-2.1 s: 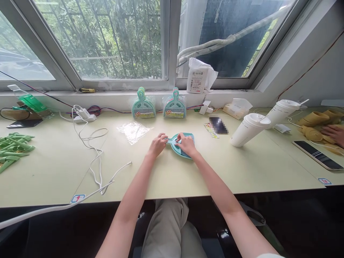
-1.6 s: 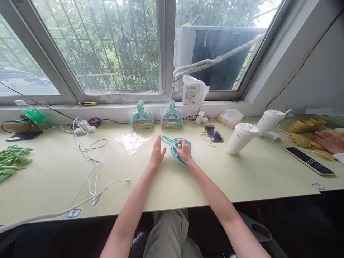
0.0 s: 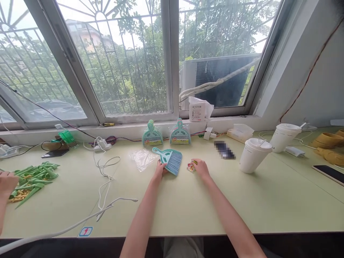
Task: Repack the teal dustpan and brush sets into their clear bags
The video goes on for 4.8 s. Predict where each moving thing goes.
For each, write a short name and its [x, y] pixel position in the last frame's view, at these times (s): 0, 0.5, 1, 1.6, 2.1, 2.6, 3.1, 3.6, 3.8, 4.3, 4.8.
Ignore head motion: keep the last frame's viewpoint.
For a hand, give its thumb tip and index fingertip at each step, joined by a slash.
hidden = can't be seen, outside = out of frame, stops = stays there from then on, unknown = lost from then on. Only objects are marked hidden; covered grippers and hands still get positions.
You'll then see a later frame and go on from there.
teal dustpan and brush set: [170, 159] [178, 160] [178, 159] [179, 159] [179, 159] [178, 158] [182, 158] [180, 163] [179, 165] [181, 166] [180, 162]
colorful paper label card: [192, 166] [184, 164] [188, 161] [186, 166] [185, 163] [184, 162] [187, 161] [185, 164] stops
clear plastic bag: [143, 159] [143, 159] [143, 159] [143, 159] [143, 159] [143, 159] [143, 159] [146, 161] [152, 159] [154, 159] [157, 156]
left hand: [168, 163]/[165, 158] [176, 164]/[172, 159] [176, 164]/[172, 159] [180, 169]/[173, 159] [179, 167]/[174, 158] [178, 168]/[173, 158] [159, 162]/[158, 157] [158, 164]/[156, 161] [156, 164]/[156, 165] [157, 164]/[157, 165] [160, 161]/[161, 161]
right hand: [194, 161]/[192, 160] [178, 166]/[178, 158] [181, 166]/[179, 159] [187, 163]/[186, 152] [186, 162]/[186, 160] [186, 162]/[185, 160] [189, 162]/[189, 159] [188, 163]/[187, 161] stops

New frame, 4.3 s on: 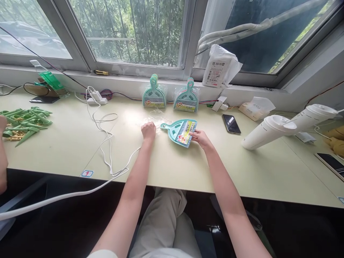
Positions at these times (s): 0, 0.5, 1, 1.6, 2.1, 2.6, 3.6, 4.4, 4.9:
teal dustpan and brush set: [181, 132] [181, 128] [179, 123] [182, 120] [182, 118] [183, 117] [183, 118] [177, 125] [179, 126]
colorful paper label card: [186, 133] [186, 130] [183, 127] [185, 127] [187, 126] [187, 127] [185, 127] [178, 132] [179, 133]
clear plastic bag: [152, 120] [157, 117] [165, 108] [177, 110] [184, 108] [187, 110] [188, 117] [180, 125] [182, 125]
left hand: [155, 126]/[155, 127] [159, 123]/[160, 124] [156, 117]/[153, 114] [176, 126]/[177, 123] [178, 128]/[182, 124] [179, 127]/[179, 121] [179, 128]/[176, 122] [172, 131]/[173, 127] [173, 131]/[173, 127]
right hand: [189, 133]/[188, 129] [188, 131]/[188, 128] [185, 129]/[186, 127] [187, 128]/[188, 126] [189, 127]/[188, 125] [188, 126]/[189, 124] [186, 127]/[186, 127] [190, 130]/[192, 131] [198, 126]/[196, 120]

